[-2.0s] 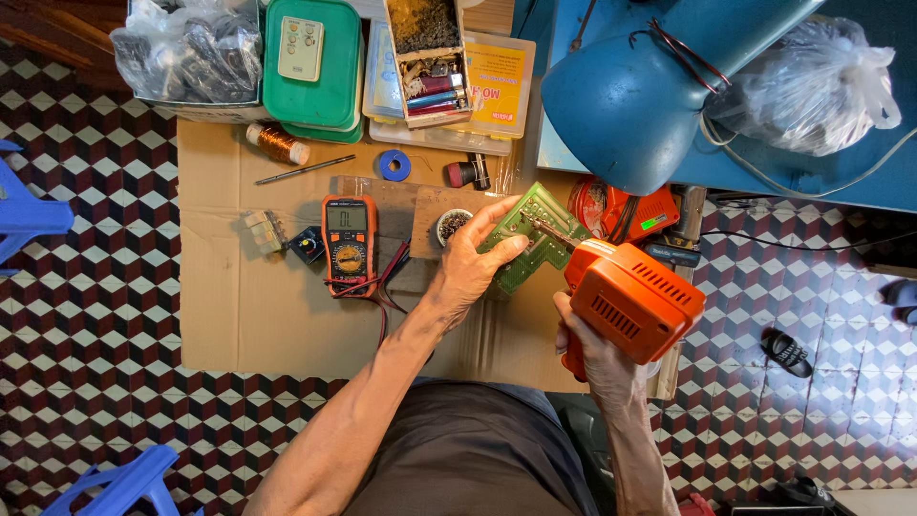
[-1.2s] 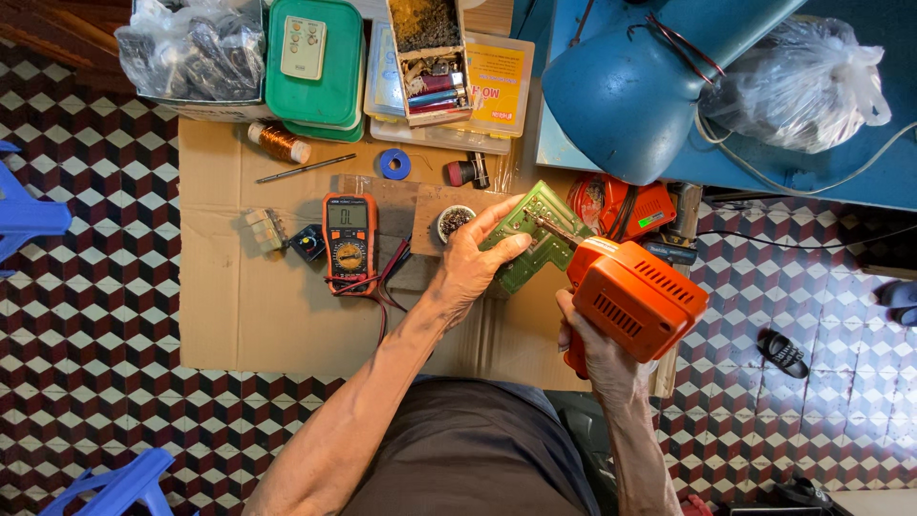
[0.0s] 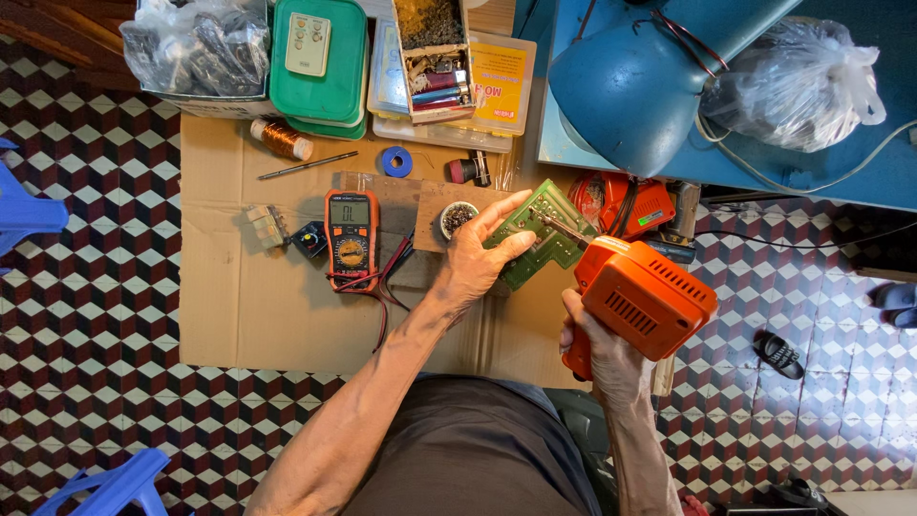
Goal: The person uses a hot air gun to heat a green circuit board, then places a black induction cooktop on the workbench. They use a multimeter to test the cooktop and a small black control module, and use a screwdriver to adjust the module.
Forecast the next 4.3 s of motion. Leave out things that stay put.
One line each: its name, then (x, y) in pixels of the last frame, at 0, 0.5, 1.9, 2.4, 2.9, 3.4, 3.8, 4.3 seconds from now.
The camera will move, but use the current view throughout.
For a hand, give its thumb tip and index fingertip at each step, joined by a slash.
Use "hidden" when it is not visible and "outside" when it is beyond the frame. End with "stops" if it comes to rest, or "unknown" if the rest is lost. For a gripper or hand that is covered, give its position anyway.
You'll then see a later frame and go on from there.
green circuit board: (540, 234) (539, 234) (537, 233) (536, 233) (531, 231) (529, 225) (469, 196) (379, 237)
orange soldering gun: (640, 295) (641, 294) (640, 295) (639, 294) (639, 295) (643, 297) (633, 293) (552, 263)
left hand: (528, 237)/(529, 196) (530, 238)/(531, 196) (523, 232)/(527, 202) (522, 234)/(524, 202) (523, 232)/(525, 196) (519, 230)/(522, 194) (454, 205)/(446, 165) (364, 237)/(350, 213)
right hand: (569, 300)/(578, 289) (570, 300)/(577, 289) (568, 301)/(580, 288) (569, 300)/(578, 291) (570, 301)/(576, 293) (572, 301)/(578, 293) (564, 300)/(570, 282) (501, 278)/(510, 271)

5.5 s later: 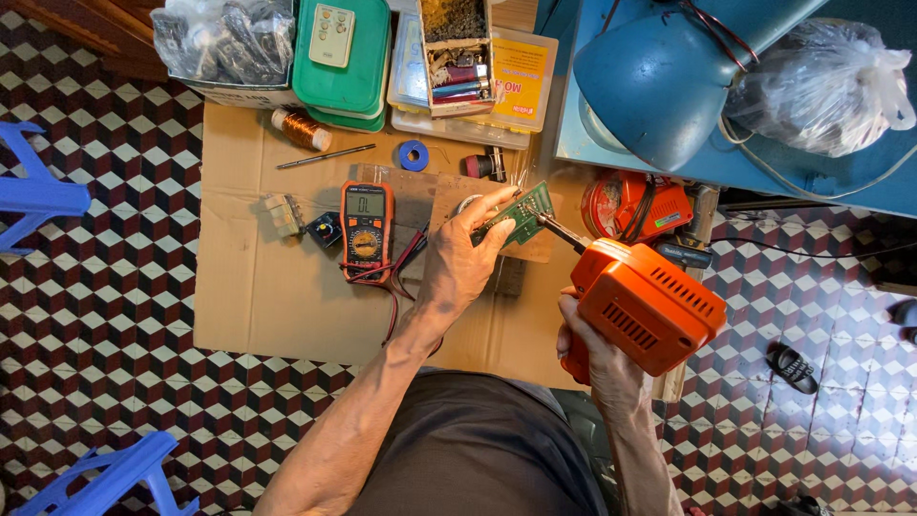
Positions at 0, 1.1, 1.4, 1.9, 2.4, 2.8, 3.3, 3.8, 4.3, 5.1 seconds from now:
green circuit board: (523, 216) (528, 217) (528, 216) (529, 218) (532, 230) (532, 236) (537, 242) (535, 241) (530, 223) (527, 223)
left hand: (512, 224)/(512, 187) (515, 226)/(517, 189) (515, 224)/(516, 187) (517, 227)/(518, 191) (520, 227)/(521, 195) (521, 231)/(527, 202) (521, 235)/(527, 208) (522, 233)/(525, 205) (518, 232)/(519, 197) (514, 234)/(514, 199)
right hand: (568, 306)/(573, 295) (567, 301)/(569, 294) (565, 304)/(570, 292) (566, 302)/(571, 292) (568, 301)/(572, 292) (567, 300)/(571, 293) (583, 299)/(588, 284) (575, 300)/(579, 290) stops

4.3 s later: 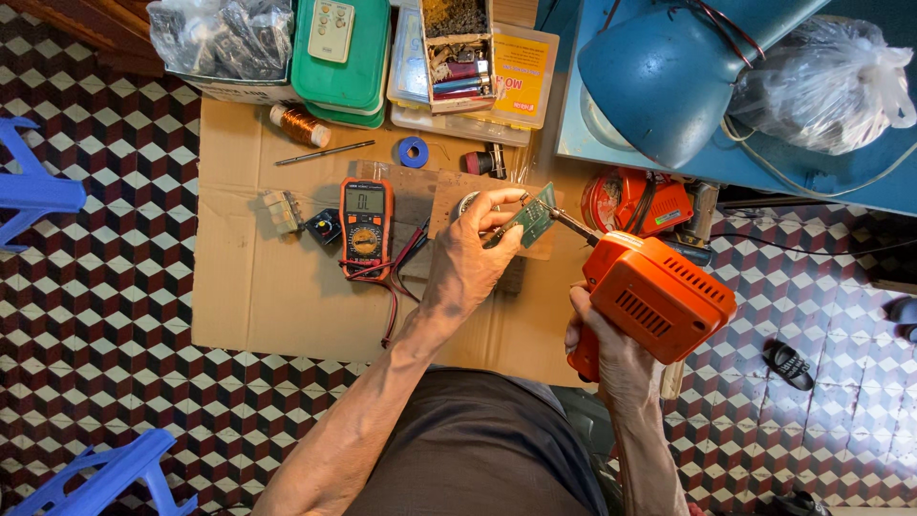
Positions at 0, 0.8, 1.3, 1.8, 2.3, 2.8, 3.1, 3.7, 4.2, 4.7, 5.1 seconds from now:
green circuit board: (532, 219) (528, 219) (524, 218) (523, 217) (522, 217) (510, 217) (498, 225) (427, 201) (392, 239) (385, 251) (401, 257)
orange soldering gun: (655, 295) (654, 295) (652, 294) (648, 294) (649, 293) (656, 292) (654, 293) (630, 283) (581, 268) stops
left hand: (520, 228)/(520, 192) (516, 230)/(516, 194) (509, 228)/(501, 171) (508, 226)/(501, 172) (507, 228)/(501, 173) (498, 225)/(484, 172) (490, 225)/(474, 177) (412, 201)/(387, 166) (374, 237)/(373, 208) (367, 247)/(363, 222) (381, 253)/(378, 230)
right hand: (580, 296)/(583, 286) (578, 297)/(581, 287) (577, 298)/(580, 290) (574, 297)/(578, 288) (574, 298)/(577, 292) (585, 298)/(590, 279) (586, 299)/(592, 282) (566, 289)/(573, 277) (529, 280)/(531, 282) (525, 279)/(527, 285) (521, 278)/(531, 270)

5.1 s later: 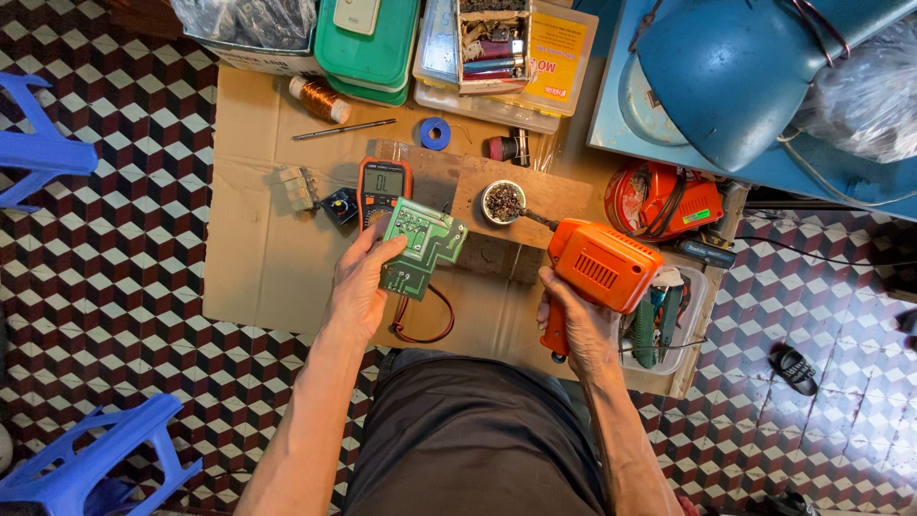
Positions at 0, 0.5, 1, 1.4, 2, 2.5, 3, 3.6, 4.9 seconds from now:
green circuit board: (418, 245) (422, 246) (430, 247) (433, 246) (435, 246) (458, 240) (466, 238) (442, 235) (443, 241)
orange soldering gun: (599, 267) (597, 267) (595, 265) (595, 264) (597, 265) (616, 300) (617, 350) (604, 281) (585, 283)
left hand: (399, 240)/(396, 215) (403, 240)/(400, 217) (410, 240)/(405, 215) (412, 240)/(406, 215) (413, 240)/(407, 215) (445, 236)/(427, 198) (454, 234)/(436, 196) (427, 229)/(408, 196) (430, 236)/(412, 206)
right hand: (543, 275)/(552, 267) (541, 274)/(550, 266) (539, 273)/(548, 265) (540, 274)/(546, 268) (542, 274)/(547, 272) (554, 296)/(566, 300) (613, 337)/(609, 305) (553, 293)/(552, 289) (531, 290)/(541, 285)

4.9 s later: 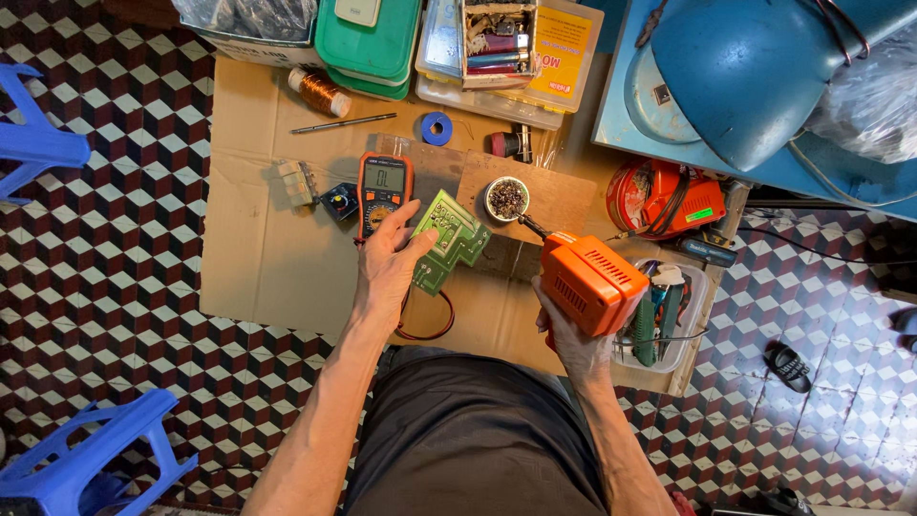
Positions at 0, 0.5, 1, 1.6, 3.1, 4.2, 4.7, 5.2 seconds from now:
green circuit board: (446, 238) (447, 237) (448, 236) (542, 227) (551, 226) stops
orange soldering gun: (589, 282) (587, 281) (601, 284) (675, 302) (664, 294) stops
left hand: (433, 233)/(414, 202) (433, 234)/(416, 203) (435, 230)/(417, 197) (529, 218)/(522, 185) (540, 220)/(531, 183) stops
right hand: (535, 288)/(545, 283) (534, 285)/(545, 280) (545, 290)/(553, 280) (596, 296)/(600, 280) (591, 292)/(597, 281) stops

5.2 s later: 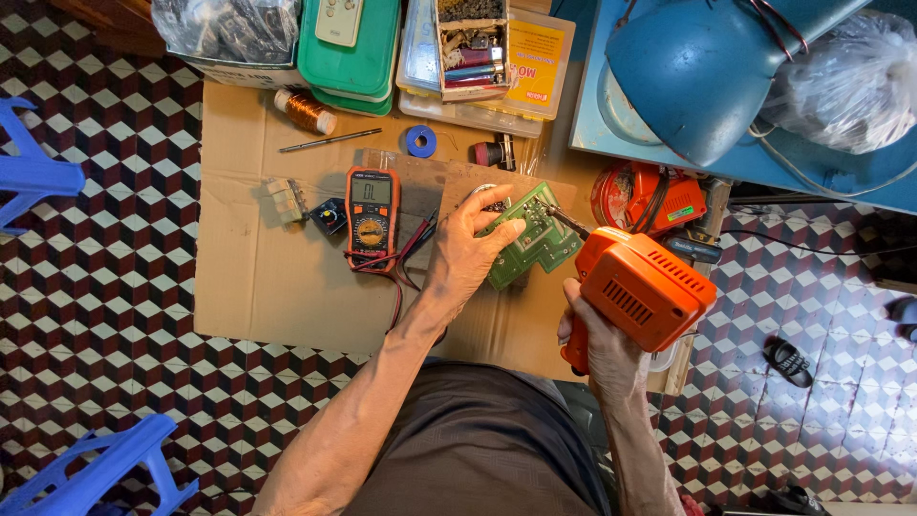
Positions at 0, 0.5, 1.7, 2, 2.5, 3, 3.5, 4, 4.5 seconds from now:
green circuit board: (533, 235) (532, 235) (547, 243) (550, 219) (561, 190) stops
orange soldering gun: (642, 287) (643, 287) (692, 366) (696, 335) (683, 275) (680, 266) (674, 264) stops
left hand: (519, 225)/(509, 189) (519, 227)/(509, 191) (530, 232)/(525, 200) (537, 217)/(528, 180) (547, 190)/(537, 152) stops
right hand: (574, 291)/(579, 279) (573, 289)/(579, 280) (640, 352)/(666, 340) (628, 319)/(629, 311) (609, 271)/(613, 255) (607, 265)/(618, 246) (600, 263)/(608, 254) stops

